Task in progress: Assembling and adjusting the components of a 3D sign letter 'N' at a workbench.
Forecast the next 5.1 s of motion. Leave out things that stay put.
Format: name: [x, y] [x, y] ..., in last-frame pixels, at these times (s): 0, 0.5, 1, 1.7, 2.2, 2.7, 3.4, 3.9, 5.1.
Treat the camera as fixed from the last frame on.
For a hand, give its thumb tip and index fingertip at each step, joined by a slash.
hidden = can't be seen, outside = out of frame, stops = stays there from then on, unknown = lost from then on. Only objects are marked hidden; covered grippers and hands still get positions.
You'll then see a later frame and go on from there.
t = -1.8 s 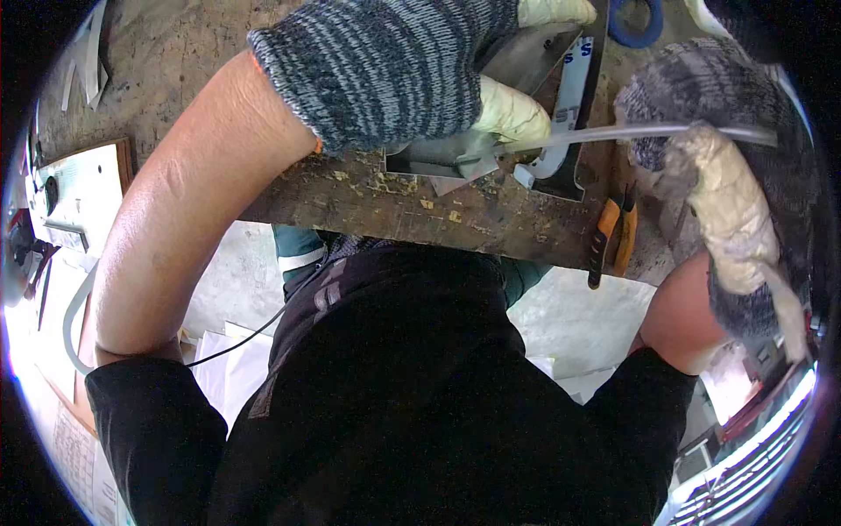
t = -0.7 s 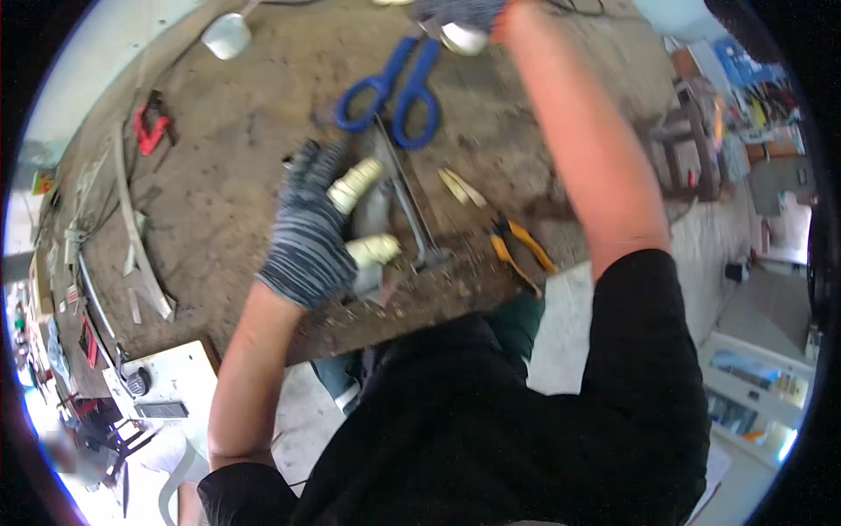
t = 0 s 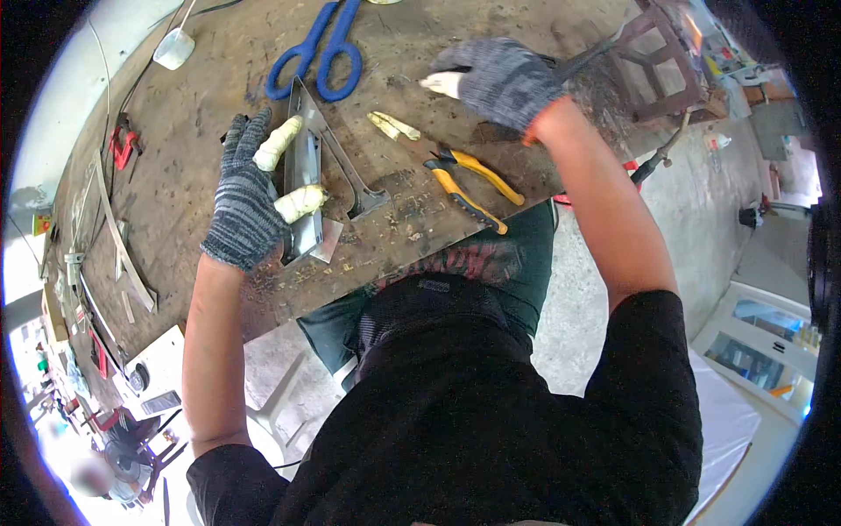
soldering iron with dark handle: [599, 50] [599, 50] [599, 50] [599, 50] [599, 50] [599, 50] [598, 59] [678, 48] [417, 77]
left hand: [322, 197]/[294, 122] [322, 190]/[294, 118] [321, 182]/[291, 111] [324, 177]/[292, 107] [328, 171]/[292, 102] [325, 187]/[299, 115] [321, 190]/[294, 120] [329, 180]/[297, 108] [330, 176]/[291, 107]
right hand: [440, 82]/[443, 66] [407, 83]/[421, 65] [328, 217]/[309, 197] [346, 280]/[324, 230] [346, 277]/[332, 232] [391, 245]/[353, 171] [569, 38]/[586, 41] [660, 95]/[650, 73] [421, 18]/[386, 16]

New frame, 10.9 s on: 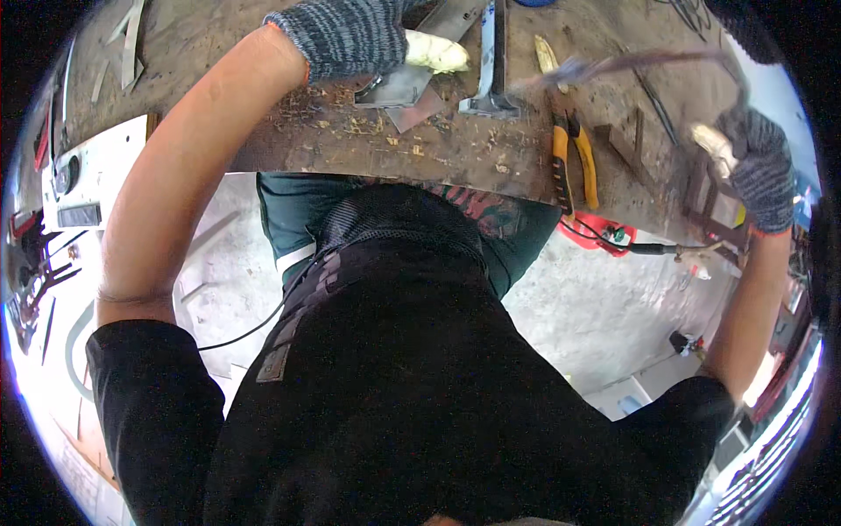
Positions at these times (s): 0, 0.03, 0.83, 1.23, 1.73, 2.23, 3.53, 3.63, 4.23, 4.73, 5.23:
metal 3D sign letter N: [434, 33] [434, 33] [434, 33] [434, 33] [434, 33] [434, 33] [434, 24] [433, 22] [398, 32] [367, 74] [362, 92]
soldering iron with dark handle: [703, 58] [732, 59] [727, 206] [721, 179] [710, 148] stops
left hand: [458, 60]/outside [456, 59]/outside [427, 56]/outside [420, 56]/outside [423, 55]/outside [445, 40]/outside outside outside [323, 69]/[341, 39] [336, 137]/[342, 103] [314, 66]/[306, 22]
right hand: [718, 136]/[724, 108] [723, 150]/[729, 123] [710, 186]/[712, 185] [706, 150]/[707, 158] [699, 117]/[696, 122] [693, 171]/[692, 178] [684, 184]/[691, 183] [682, 185]/[696, 182] [574, 201]/[602, 186] [514, 158]/[540, 140] [437, 173]/[474, 139]

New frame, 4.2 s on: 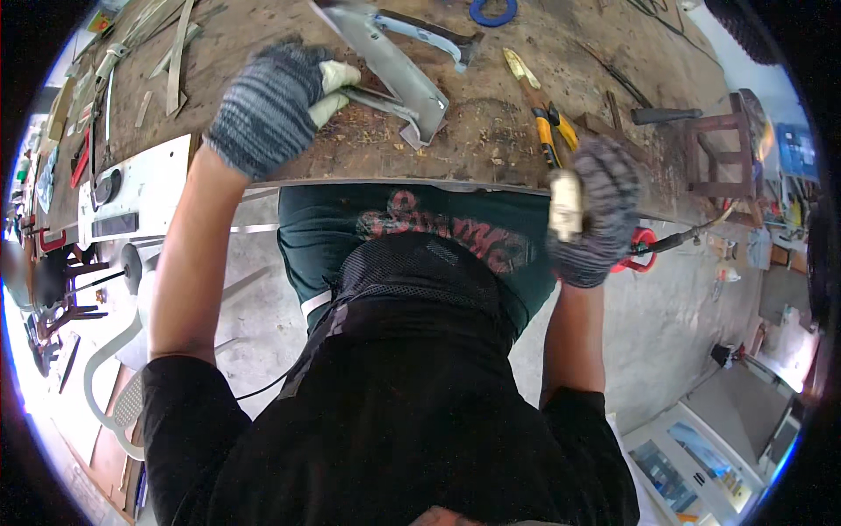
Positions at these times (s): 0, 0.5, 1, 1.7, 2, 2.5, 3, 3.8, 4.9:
metal 3D sign letter N: [390, 66] [370, 99] [367, 112] [380, 132] [382, 140] [377, 146] [375, 143] [380, 139] [371, 108]
left hand: [335, 100]/[347, 75] [349, 151]/[353, 123] [327, 93]/[319, 60] [346, 108]/[347, 67] [347, 110]/[343, 66] [340, 109]/[339, 67] [333, 111]/[334, 70] [341, 104]/[339, 70] [351, 153]/[352, 120]
right hand: [567, 180]/[584, 154] [506, 156]/[523, 134] [439, 177]/[464, 140] [426, 221]/[422, 202] [424, 238]/[415, 211] [421, 243]/[417, 219] [424, 249]/[420, 214] [422, 232]/[421, 213] [525, 161]/[527, 131]

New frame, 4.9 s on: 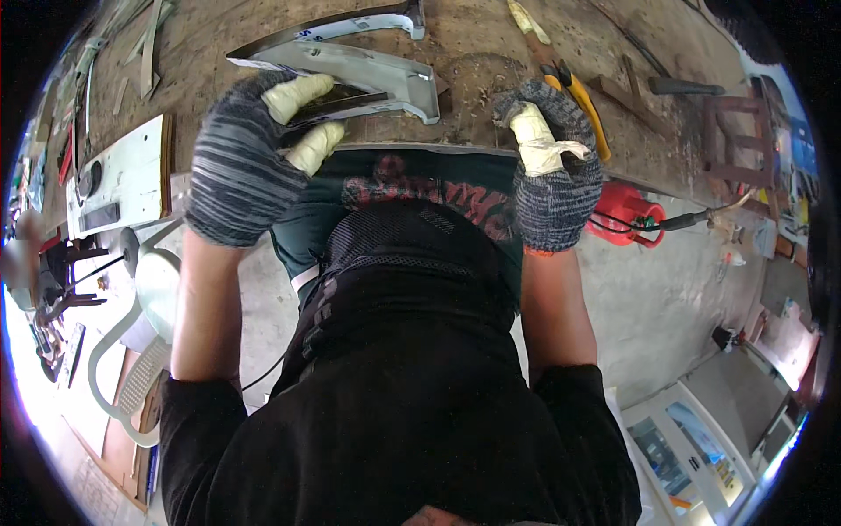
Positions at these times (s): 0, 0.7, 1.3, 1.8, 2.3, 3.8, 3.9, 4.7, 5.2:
metal 3D sign letter N: [348, 66] outside outside outside outside [337, 12] [333, 15] outside outside
left hand: [327, 117]/[327, 80] [282, 30]/[275, 20] [234, 15]/[275, 7] [221, 26]/[267, 12] [200, 32]/[264, 7] [309, 83]/[307, 52] [306, 88]/[303, 57] [172, 59]/[195, 24] [148, 74]/[185, 16]
right hand: [530, 123]/[533, 89] [506, 118]/[515, 97] [508, 117]/[513, 101] [510, 118]/[514, 103] [509, 119]/[512, 102] [498, 115]/[504, 97] [494, 114]/[499, 97] [504, 122]/[506, 106] [503, 122]/[507, 104]

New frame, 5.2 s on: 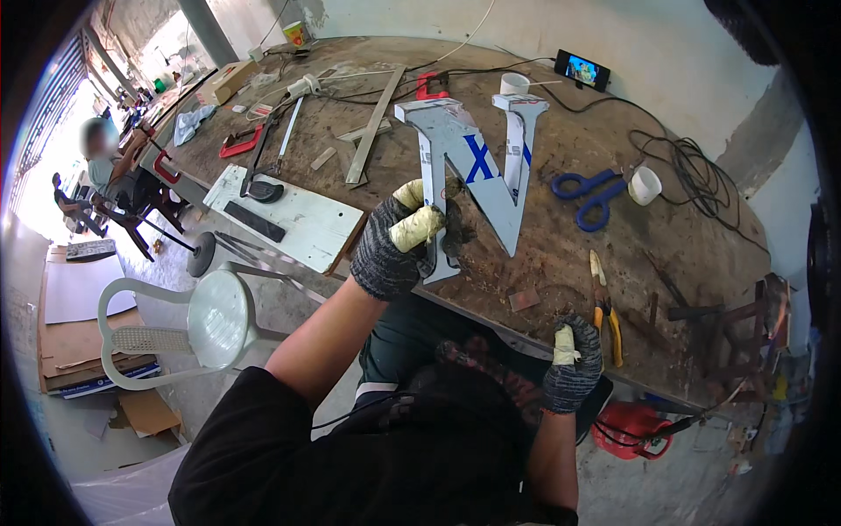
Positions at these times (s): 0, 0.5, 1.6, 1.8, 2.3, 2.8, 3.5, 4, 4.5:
metal 3D sign letter N: [476, 166] [511, 203] [547, 267] [548, 266] [570, 274] [567, 283] [555, 282] [560, 240] [528, 218]
left hand: [430, 213]/[447, 187] [462, 240]/[483, 211] [500, 302]/[514, 281] [500, 303]/[514, 281] [530, 345]/[542, 273] [540, 338]/[544, 285] [533, 312]/[538, 272] [515, 288]/[528, 229] [480, 266]/[490, 215]
right hand: [563, 331]/[569, 321] [538, 337]/[595, 287] [527, 262]/[555, 204] [526, 257]/[554, 203] [549, 228]/[602, 203] [546, 234]/[589, 207] [545, 211]/[579, 193] [536, 226]/[603, 188] [599, 287]/[633, 267]

